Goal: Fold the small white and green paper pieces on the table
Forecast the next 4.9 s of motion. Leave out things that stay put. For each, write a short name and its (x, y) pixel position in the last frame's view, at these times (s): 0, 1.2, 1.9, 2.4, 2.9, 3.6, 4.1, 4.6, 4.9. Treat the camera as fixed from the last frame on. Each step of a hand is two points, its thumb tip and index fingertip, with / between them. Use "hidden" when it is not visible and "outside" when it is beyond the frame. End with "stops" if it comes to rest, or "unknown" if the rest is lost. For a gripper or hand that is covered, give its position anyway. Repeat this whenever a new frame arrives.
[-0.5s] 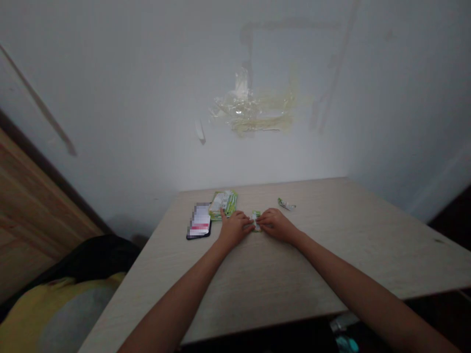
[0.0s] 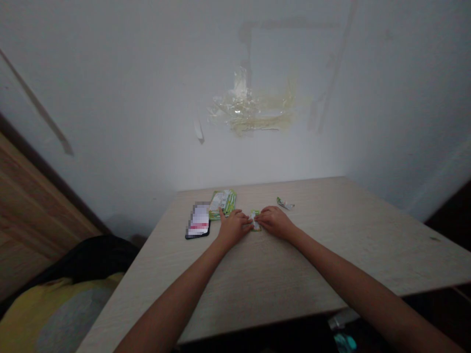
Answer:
right hand: (259, 223)/(254, 221) (258, 218)/(254, 217) (258, 222)/(252, 222) (258, 222)/(253, 220) (259, 226)/(253, 226) (259, 232)/(257, 236) (261, 224)/(255, 225) stops

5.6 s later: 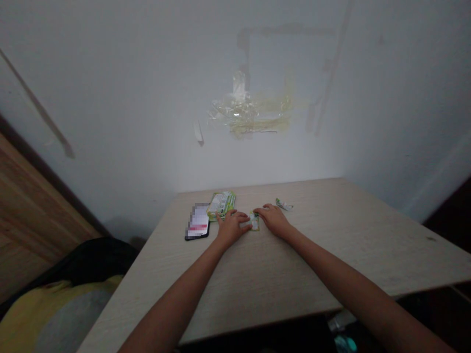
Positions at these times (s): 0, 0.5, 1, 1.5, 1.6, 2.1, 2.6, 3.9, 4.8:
right hand: (260, 214)/(254, 211) (261, 219)/(255, 216) (260, 223)/(256, 222) (261, 228)/(257, 230) (261, 228)/(257, 230) (259, 224)/(257, 221) (264, 218)/(261, 209) (263, 217)/(264, 217) (264, 214)/(265, 216)

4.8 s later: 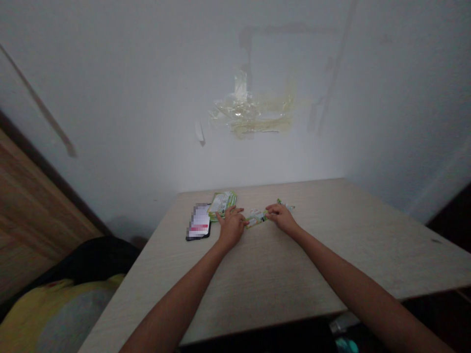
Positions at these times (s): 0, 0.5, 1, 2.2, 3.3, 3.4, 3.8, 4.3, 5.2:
small white and green folded paper: (256, 218) (259, 208) (254, 217) (258, 226) stops
left hand: (246, 221)/(247, 224) (244, 217)/(244, 212) (246, 218)/(247, 218) (251, 228)/(253, 220) stops

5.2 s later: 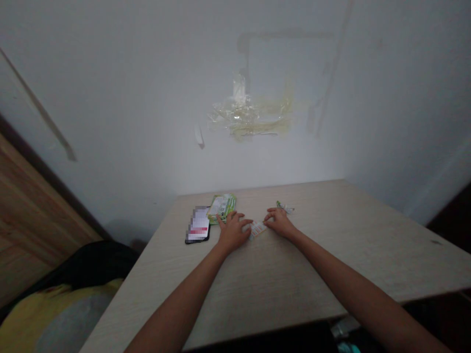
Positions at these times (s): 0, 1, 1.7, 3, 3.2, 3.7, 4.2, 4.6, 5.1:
right hand: (266, 224)/(265, 221) (265, 223)/(265, 220) (265, 223)/(265, 222) (262, 226)/(260, 227) (266, 223)/(261, 221) (261, 228)/(261, 228) (260, 228)/(260, 226) (261, 228)/(261, 227) (264, 229)/(260, 230)

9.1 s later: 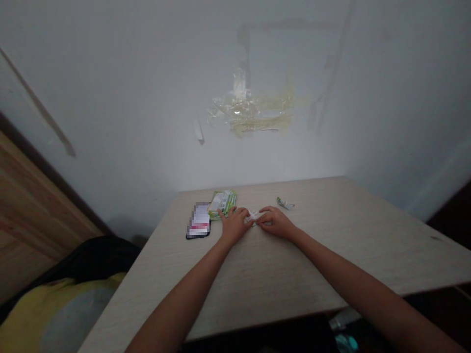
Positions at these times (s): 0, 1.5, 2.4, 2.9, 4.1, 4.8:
right hand: (261, 224)/(256, 225) (261, 221)/(256, 221) (261, 222)/(256, 222) (265, 219)/(259, 216) stops

